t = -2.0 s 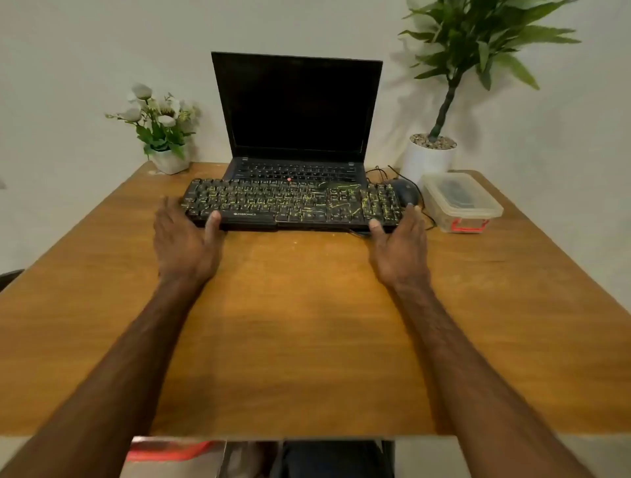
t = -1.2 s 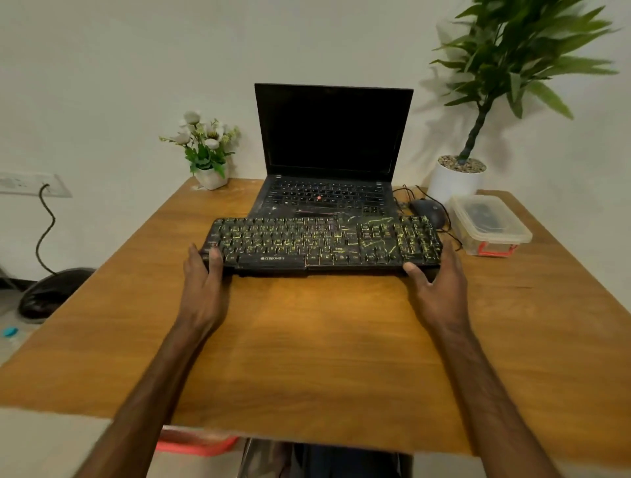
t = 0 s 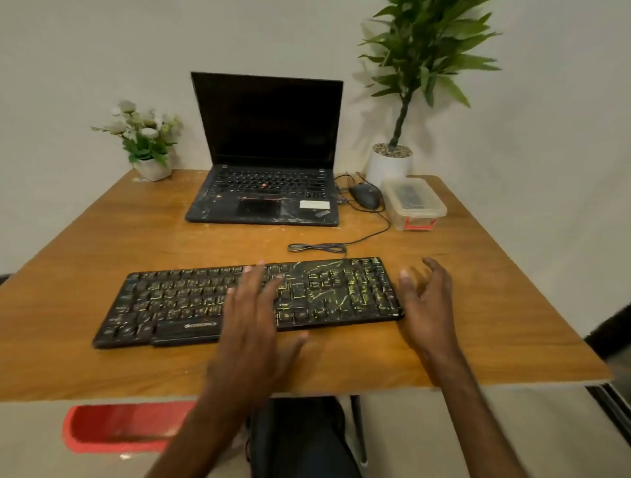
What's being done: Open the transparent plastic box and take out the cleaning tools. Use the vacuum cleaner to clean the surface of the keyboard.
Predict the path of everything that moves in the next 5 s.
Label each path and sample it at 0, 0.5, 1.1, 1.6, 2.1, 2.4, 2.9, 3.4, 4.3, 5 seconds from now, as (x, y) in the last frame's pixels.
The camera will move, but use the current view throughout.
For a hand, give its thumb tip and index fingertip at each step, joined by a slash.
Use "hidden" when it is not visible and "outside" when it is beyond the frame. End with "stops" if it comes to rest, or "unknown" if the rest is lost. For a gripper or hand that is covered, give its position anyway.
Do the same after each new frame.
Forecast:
clear plastic box with red latches: (413, 209) (412, 208) (431, 257) (435, 282) (431, 291) (432, 293) (431, 296) (436, 296) (424, 286) (429, 290)
clear plastic box lid: (414, 197) (414, 197) (432, 247) (437, 273) (434, 283) (436, 286) (478, 266) (489, 288) (486, 293) (486, 293)
black handheld cleaning brush: (410, 197) (410, 197) (428, 246) (435, 273) (430, 286) (430, 286) (430, 286) (430, 286) (421, 279) (430, 270)
left hand: (309, 335)/(279, 277) (390, 316)/(369, 274) (390, 323)/(373, 279) (427, 343)/(419, 296) (415, 341)/(402, 279) (407, 343)/(394, 274) (430, 334)/(404, 272) (428, 333)/(406, 275) (415, 324)/(401, 287) (400, 329)/(391, 297)
right hand: (404, 269)/(425, 254) (403, 222)/(420, 206) (421, 279)/(440, 262) (430, 302)/(448, 276) (408, 312)/(422, 291) (408, 313)/(425, 294) (531, 270)/(499, 272) (544, 299)/(517, 313) (414, 276)/(434, 263) (419, 262)/(425, 241)

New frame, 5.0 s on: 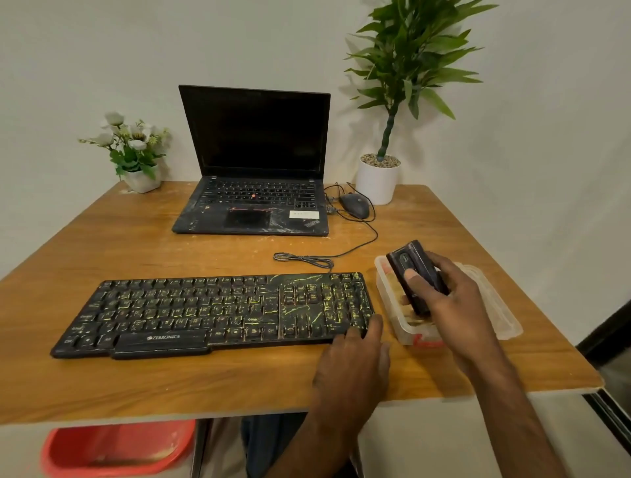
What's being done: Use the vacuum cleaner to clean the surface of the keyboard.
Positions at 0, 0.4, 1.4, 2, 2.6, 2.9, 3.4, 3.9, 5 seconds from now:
black keyboard with yellow markings: (219, 313) (219, 313) (219, 313) (219, 313) (219, 313) (219, 313) (219, 313) (219, 313) (183, 325)
black handheld cleaning brush: (419, 277) (366, 312) (328, 306) (383, 294) (387, 321) (392, 341) (365, 355) (381, 346) (368, 332)
left hand: (391, 338)/(383, 305) (335, 315)/(318, 271) (337, 337)/(301, 292) (332, 311)/(312, 256) (317, 366)/(308, 264) (326, 375)/(314, 267) (336, 372)/(314, 268) (332, 381)/(311, 273) (316, 397)/(307, 282)
right hand: (409, 269)/(414, 248) (357, 306)/(351, 281) (323, 314)/(358, 271) (373, 299)/(412, 261) (369, 338)/(405, 288) (374, 361)/(399, 314) (351, 380)/(362, 332) (366, 365)/(383, 318) (353, 352)/(369, 302)

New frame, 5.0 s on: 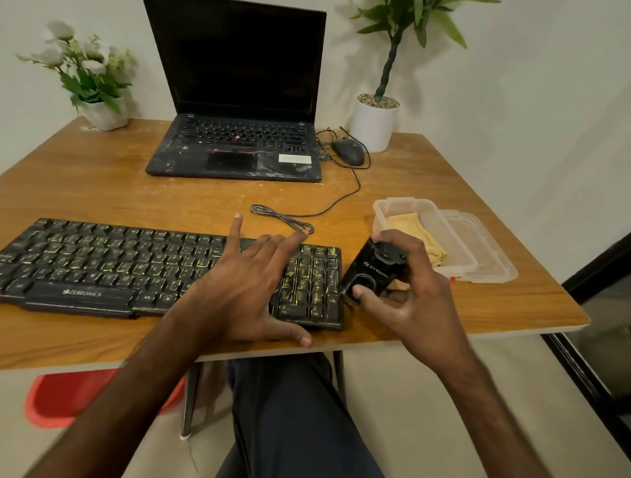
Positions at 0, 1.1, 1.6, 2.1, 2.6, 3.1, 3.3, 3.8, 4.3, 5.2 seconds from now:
black keyboard with yellow markings: (166, 270) (153, 272) (150, 274) (156, 272) stops
black handheld cleaning brush: (374, 269) (342, 295) (344, 297) (343, 292) (348, 271) (353, 264) (343, 290) (346, 253) (334, 264) (329, 270)
left hand: (315, 338)/(304, 222) (334, 342)/(305, 224) (323, 325)/(302, 265) (299, 289)/(297, 270) (290, 282)/(294, 268) (289, 282)/(293, 269) (288, 283)/(294, 270) (291, 286)/(294, 272) (288, 284)/(292, 268) (277, 281)/(287, 255)
right hand: (356, 292)/(377, 237) (338, 324)/(328, 262) (337, 329)/(333, 264) (337, 321)/(331, 258) (339, 299)/(339, 236) (343, 293)/(344, 233) (338, 320)/(340, 254) (336, 279)/(336, 222) (330, 283)/(313, 230) (328, 291)/(308, 238)

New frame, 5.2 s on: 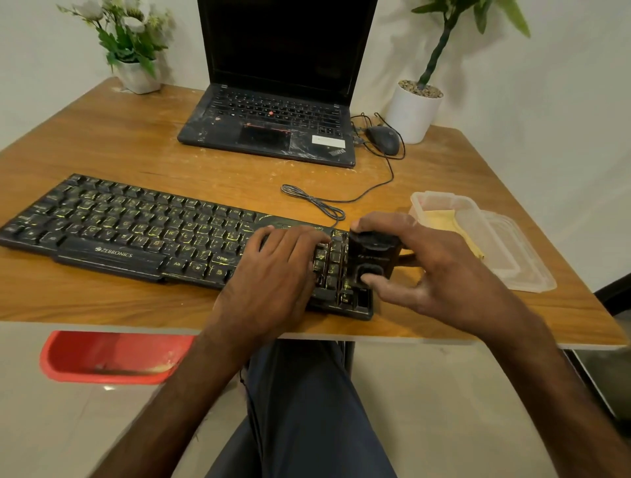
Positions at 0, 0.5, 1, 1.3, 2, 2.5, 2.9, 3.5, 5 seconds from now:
black handheld cleaning brush: (373, 259) (384, 244) (379, 258) (369, 261) (381, 226) (388, 199) (390, 206) (393, 215) (395, 224)
left hand: (312, 265)/(323, 239) (312, 263)/(322, 239) (312, 264)/(322, 239) (312, 263)/(321, 239) (327, 268)/(322, 243) (332, 270)/(321, 246) (334, 272)/(321, 248) (333, 270)/(320, 248) (330, 266)/(319, 246)
right hand: (367, 281)/(355, 223) (378, 266)/(368, 211) (375, 280)/(361, 224) (368, 280)/(349, 227) (373, 247)/(372, 194) (377, 219)/(385, 162) (380, 229)/(378, 172) (382, 235)/(371, 182) (382, 246)/(397, 186)

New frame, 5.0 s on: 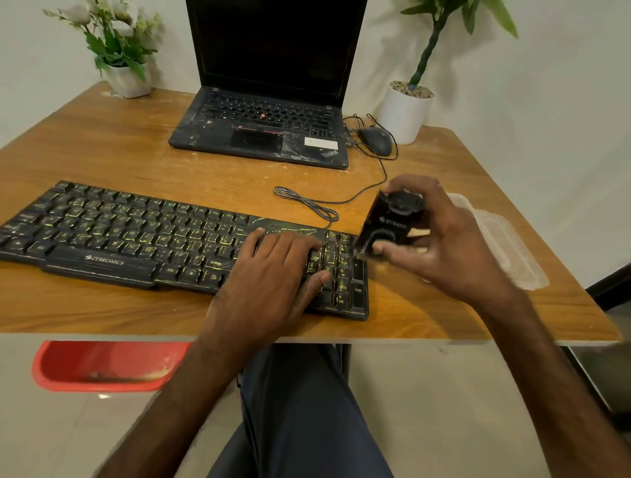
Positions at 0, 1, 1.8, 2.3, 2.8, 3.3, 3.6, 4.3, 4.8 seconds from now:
black handheld cleaning brush: (388, 226) (380, 216) (378, 210) (397, 209) (397, 245) (371, 267) (366, 272) (353, 273) (341, 283)
left hand: (324, 269)/(313, 249) (327, 268)/(314, 249) (329, 267)/(313, 250) (329, 266)/(314, 250) (331, 266)/(314, 249) (336, 279)/(315, 244) (334, 280)/(314, 242) (317, 277)/(311, 230) (318, 276)/(311, 230)
right hand: (376, 248)/(389, 187) (368, 239)/(374, 182) (368, 231)/(374, 174) (387, 220)/(413, 168) (385, 263)/(413, 198) (364, 288)/(362, 224) (362, 292)/(348, 232) (353, 294)/(330, 232) (339, 306)/(317, 241)

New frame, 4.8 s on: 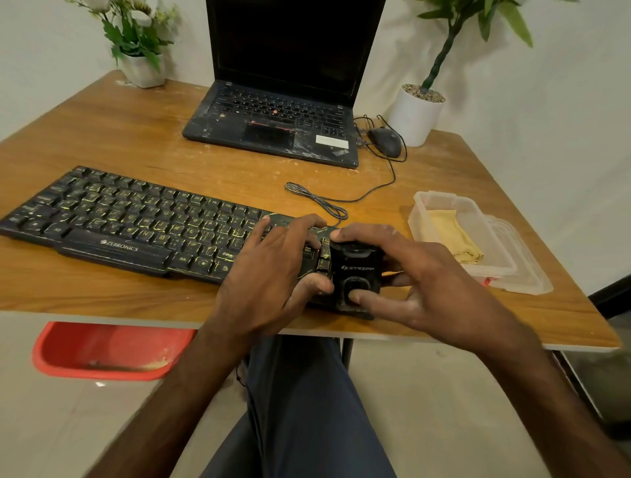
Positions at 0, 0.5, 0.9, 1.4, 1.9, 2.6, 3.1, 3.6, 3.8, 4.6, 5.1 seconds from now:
black handheld cleaning brush: (357, 276) (380, 273) (376, 241) (374, 254) (377, 234) (378, 252) (382, 285) (372, 242) (368, 231) (372, 214) (367, 217)
left hand: (335, 268)/(325, 224) (337, 268)/(325, 225) (344, 255)/(328, 218) (339, 259)/(326, 221) (340, 259)/(325, 222) (340, 263)/(325, 225) (341, 265)/(326, 227) stops
right hand: (353, 298)/(336, 234) (376, 296)/(359, 232) (368, 263)/(363, 202) (369, 277)/(368, 215) (368, 257)/(371, 197) (370, 276)/(364, 216) (380, 310)/(377, 248) (367, 261)/(365, 202) (363, 250)/(357, 196) (362, 235)/(363, 181) (360, 237)/(358, 183)

